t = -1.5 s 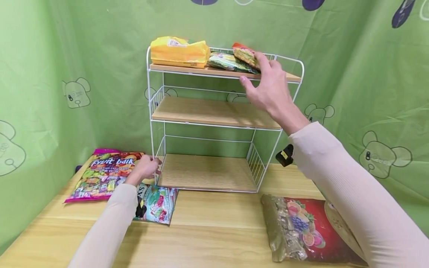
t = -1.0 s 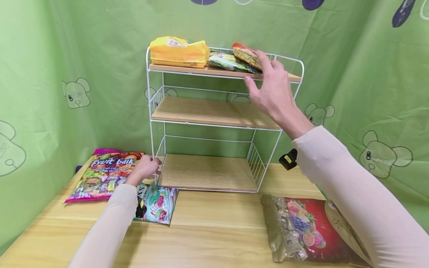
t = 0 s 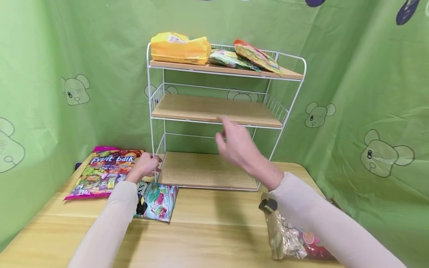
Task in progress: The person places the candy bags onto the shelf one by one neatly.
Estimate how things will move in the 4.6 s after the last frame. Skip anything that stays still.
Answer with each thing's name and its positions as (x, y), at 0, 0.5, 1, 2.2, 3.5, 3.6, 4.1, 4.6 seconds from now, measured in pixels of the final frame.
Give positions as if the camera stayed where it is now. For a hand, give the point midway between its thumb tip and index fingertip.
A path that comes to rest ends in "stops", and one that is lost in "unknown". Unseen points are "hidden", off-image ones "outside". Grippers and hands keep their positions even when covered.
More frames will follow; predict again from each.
teal Fox's candy bag: (156, 202) (156, 202) (156, 202) (155, 202) (202, 215) stops
right hand: (229, 125) (210, 168) (194, 196) (181, 210) (235, 219) (237, 219) (231, 201) (216, 199)

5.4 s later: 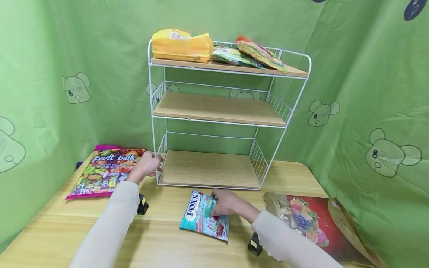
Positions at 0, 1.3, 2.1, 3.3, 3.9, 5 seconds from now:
teal Fox's candy bag: (206, 216) (211, 216) (211, 214) (224, 176) (245, 142) hidden
right hand: (222, 206) (227, 203) (227, 199) (245, 163) (270, 128) unknown

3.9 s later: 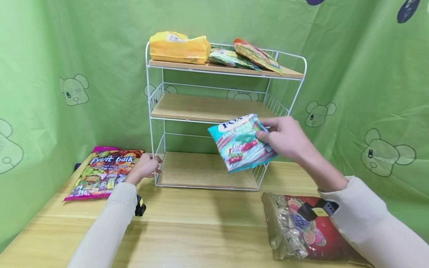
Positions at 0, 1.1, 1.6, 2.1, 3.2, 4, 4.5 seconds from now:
teal Fox's candy bag: (243, 142) hidden (287, 49) (277, 57) (271, 56) stops

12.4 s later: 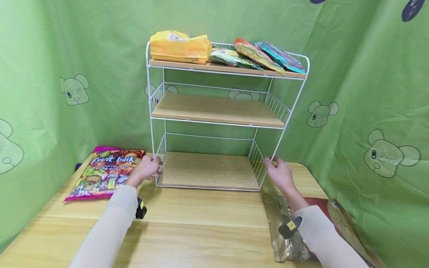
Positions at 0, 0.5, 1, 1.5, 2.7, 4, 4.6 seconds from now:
left hand: (173, 161) (172, 160) (172, 160) (172, 159) (170, 151) stops
right hand: (279, 156) (275, 160) (275, 162) (275, 162) (275, 161) (310, 175) (326, 195)

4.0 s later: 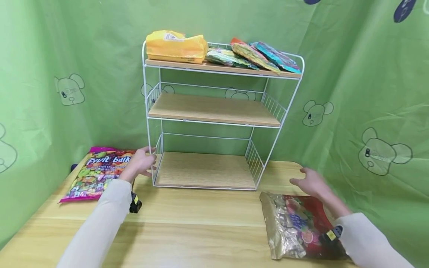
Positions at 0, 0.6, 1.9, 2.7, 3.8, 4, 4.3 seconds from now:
red and gold fruit candy bag: (311, 226) (311, 226) (306, 225) (272, 223) stops
right hand: (306, 173) (322, 193) (322, 205) (290, 197) (306, 205) (306, 207) (304, 208)

